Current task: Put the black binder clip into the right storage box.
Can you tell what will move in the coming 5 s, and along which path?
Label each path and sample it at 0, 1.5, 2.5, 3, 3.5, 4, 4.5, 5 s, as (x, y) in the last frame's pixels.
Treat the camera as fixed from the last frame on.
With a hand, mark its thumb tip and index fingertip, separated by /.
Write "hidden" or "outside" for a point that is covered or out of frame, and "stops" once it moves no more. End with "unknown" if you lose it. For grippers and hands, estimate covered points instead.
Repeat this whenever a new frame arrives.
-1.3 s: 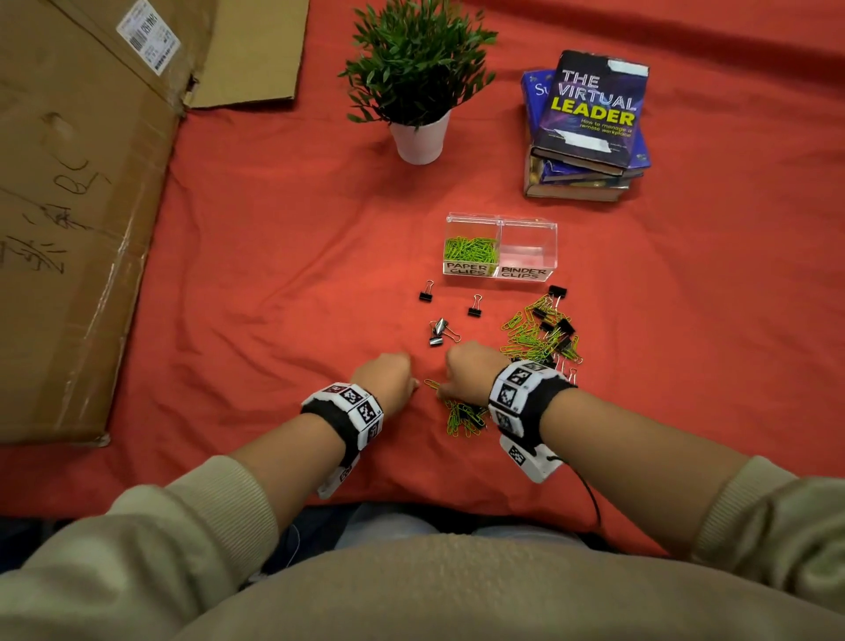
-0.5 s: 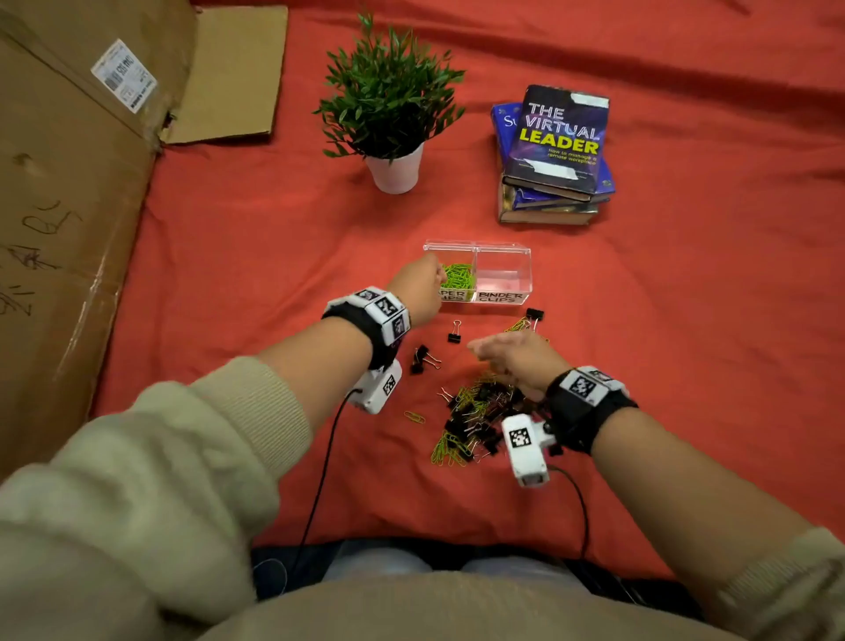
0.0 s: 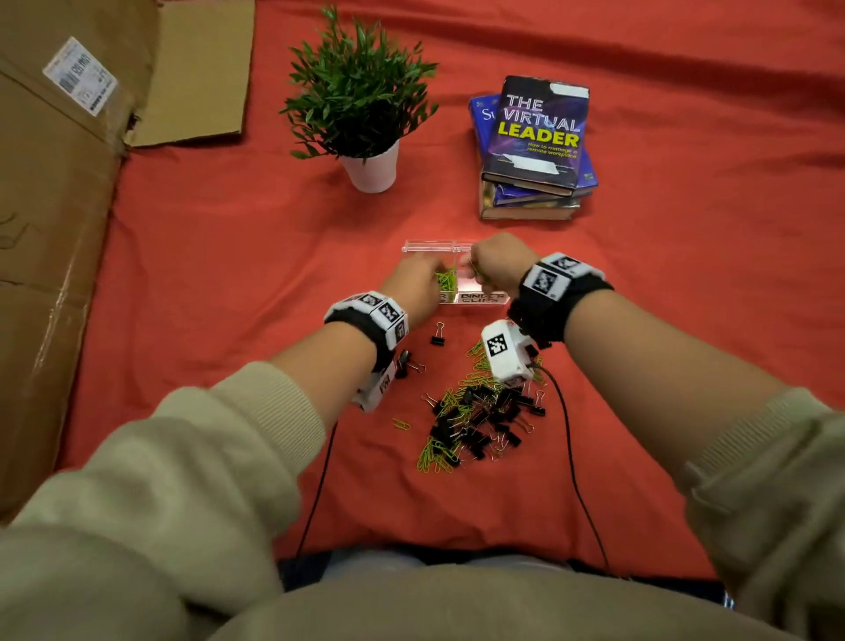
small bunch of green paper clips: (433, 456) (433, 456) (433, 456) (433, 456) (433, 456) (437, 461) (421, 433) (408, 408)
left hand: (426, 280)/(439, 273) (408, 324)/(398, 320) (406, 416)/(402, 410) (401, 417)/(396, 413) (394, 425)/(417, 435) (438, 447)/(415, 434) (417, 434)/(407, 449) (409, 399)/(407, 398)
right hand: (476, 258)/(461, 270) (446, 444)/(444, 414) (466, 411)/(472, 414) (482, 375)/(475, 359) (440, 416)/(442, 427) (461, 424)/(456, 421) (430, 463)/(434, 449) (429, 468)/(419, 454)

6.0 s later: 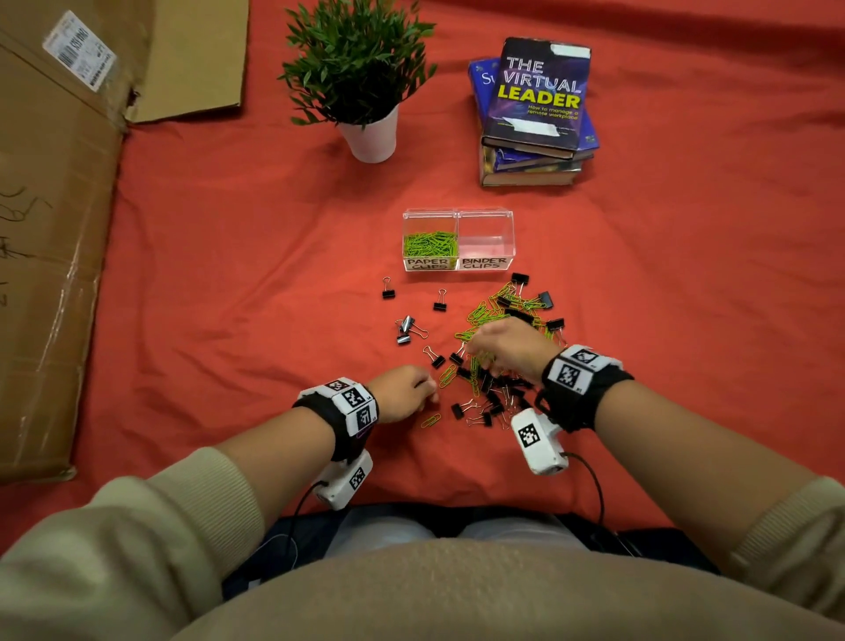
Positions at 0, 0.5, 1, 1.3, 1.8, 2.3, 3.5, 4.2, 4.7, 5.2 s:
black binder clip: (545, 300) (545, 300) (545, 300) (545, 300) (545, 300) (545, 300) hidden hidden hidden (564, 298)
left hand: (436, 381)/(435, 401) (433, 418)/(425, 414) (441, 241)/(433, 247) (443, 244)/(443, 236) (459, 337)/(463, 321) (464, 332)/(465, 321) (420, 237)/(431, 234) (475, 334)/(496, 310) (473, 315)/(472, 312) (489, 304)/(497, 296)
right hand: (467, 347)/(468, 357) (448, 378)/(450, 373) (465, 325)/(471, 337) (486, 250)/(488, 254) (456, 234)/(443, 231) (503, 345)/(496, 345) (478, 301)/(481, 305) (479, 221)/(472, 224) (544, 317)/(544, 314) (565, 292)/(559, 288)

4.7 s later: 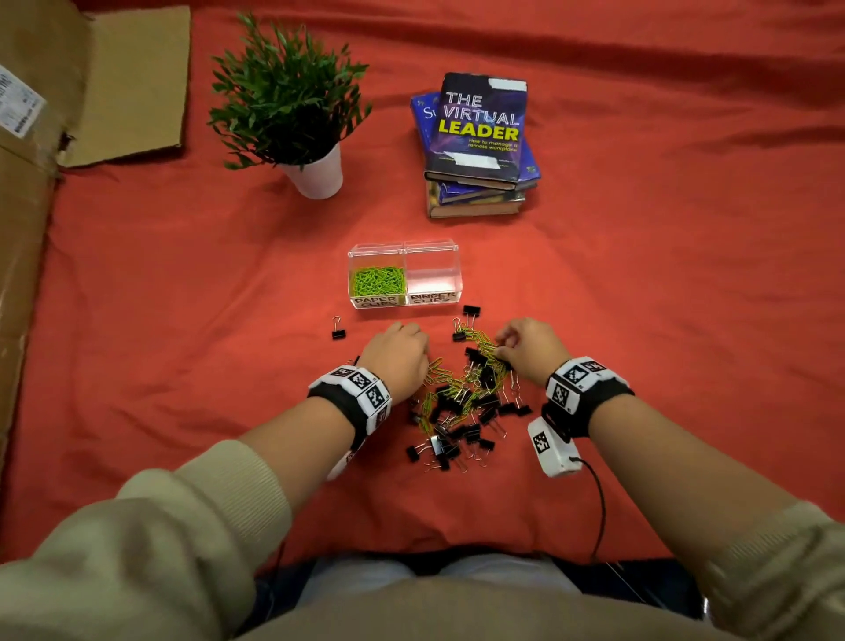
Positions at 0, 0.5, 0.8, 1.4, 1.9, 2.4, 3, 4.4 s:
black binder clip: (471, 312) (471, 312) (468, 310) (499, 296) stops
bunch of green paper clips: hidden hidden (470, 342) (472, 346) (485, 351) (394, 262) hidden hidden
left hand: (424, 352)/(424, 349) (441, 340)/(449, 330) (393, 341)/(398, 333) (426, 376)/(439, 354) (413, 373)/(411, 365) (393, 373)/(392, 374) (370, 269)/(373, 264) (452, 345)/(450, 353)
right hand: (496, 350)/(498, 346) (516, 323)/(511, 319) (479, 324)/(460, 325) (498, 355)/(461, 332) (487, 361)/(481, 362) (397, 269)/(390, 265) (474, 333)/(478, 345) (507, 333)/(502, 341)

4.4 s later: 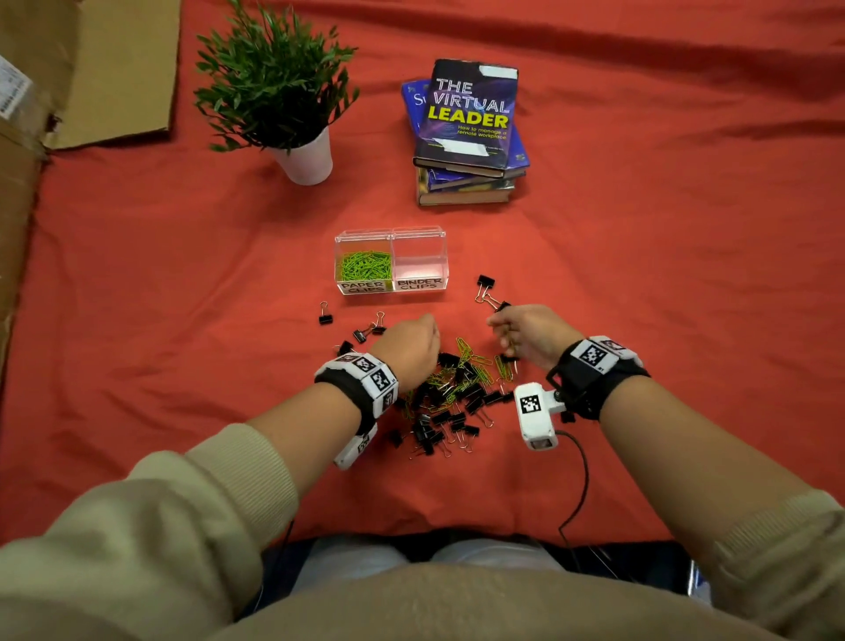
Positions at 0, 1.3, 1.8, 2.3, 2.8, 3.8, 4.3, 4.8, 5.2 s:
left hand: (437, 331)/(435, 339) (388, 361)/(385, 358) (381, 338)/(384, 340) (398, 335)/(389, 342) (391, 344)/(389, 348) (415, 389)/(410, 381) (408, 358)/(405, 351) (391, 351)/(388, 354) (405, 381)/(397, 379)
right hand: (492, 319)/(487, 327) (463, 329)/(454, 332) (439, 347)/(449, 340) (448, 347)/(443, 349) (434, 356)/(442, 361) (437, 367)/(452, 373) (457, 337)/(460, 353) (469, 355)/(479, 348) (448, 373)/(453, 361)

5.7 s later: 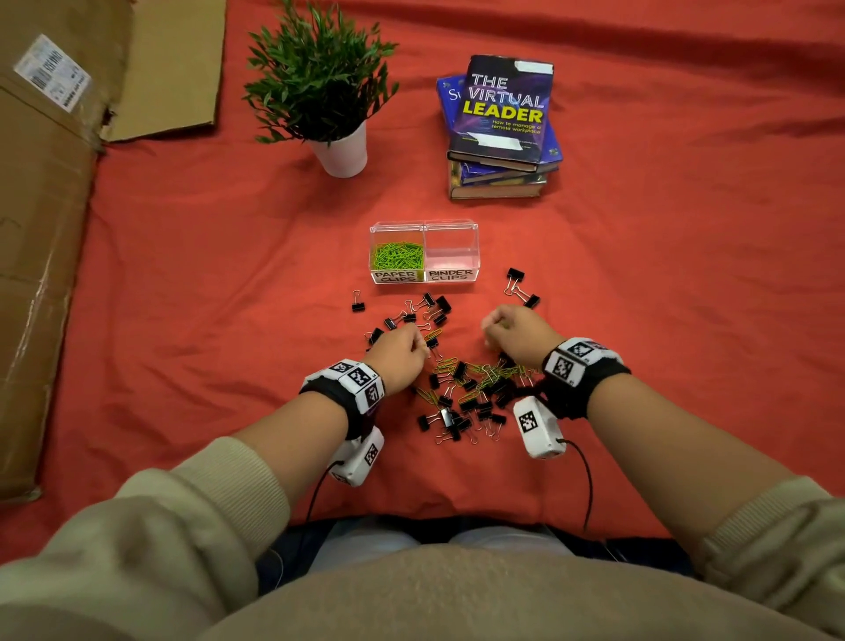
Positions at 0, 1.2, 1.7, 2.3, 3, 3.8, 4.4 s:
bunch of green paper clips: (491, 328) (483, 308) (387, 246) hidden hidden hidden hidden
bunch of green paper clips: hidden hidden hidden (521, 363) (510, 354) (560, 338) (506, 351)
left hand: (424, 346)/(424, 351) (430, 345)/(426, 351) (375, 281)/(375, 287) (427, 288)/(426, 287) (435, 331)/(432, 326) (474, 336)/(470, 331) (463, 374)/(461, 360)
right hand: (489, 327)/(483, 331) (465, 323)/(468, 327) (400, 248)/(382, 248) (540, 357)/(530, 358) (522, 366)/(525, 353) (550, 325)/(548, 326) (510, 344)/(523, 341)

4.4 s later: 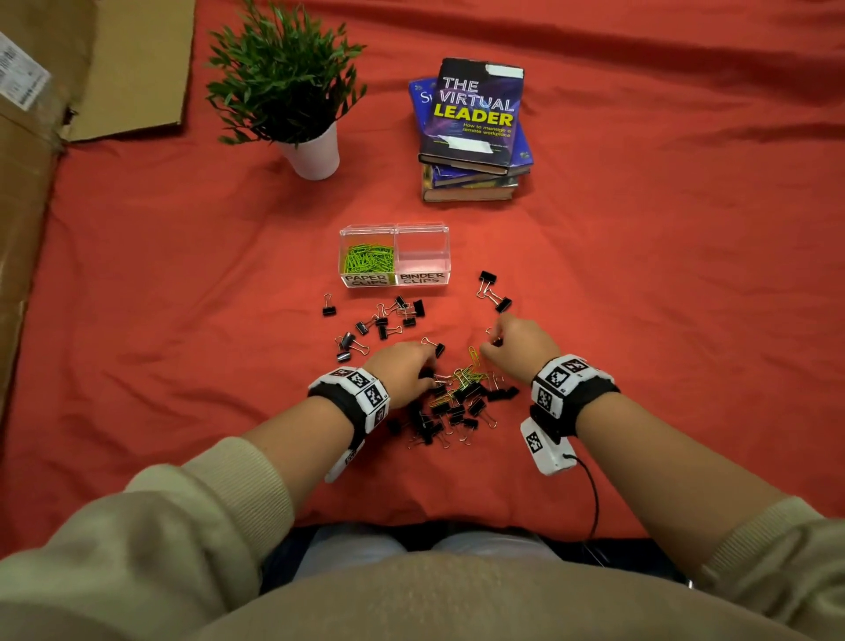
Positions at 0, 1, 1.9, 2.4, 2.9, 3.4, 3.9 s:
bunch of green paper clips: (477, 354) hidden (464, 375) (457, 388) (465, 341) (386, 248) hidden
left hand: (434, 378)/(433, 364) (415, 344)/(416, 338) (405, 331)/(406, 332) (382, 352)/(396, 359) (399, 394)/(406, 387) (390, 398)/(399, 382) (353, 269)/(351, 264)
right hand: (481, 347)/(494, 344) (470, 354)/(482, 349) (463, 391)/(462, 368) (459, 388)/(459, 380) (454, 343)/(459, 348) (371, 228)/(372, 234) (421, 267)/(404, 269)

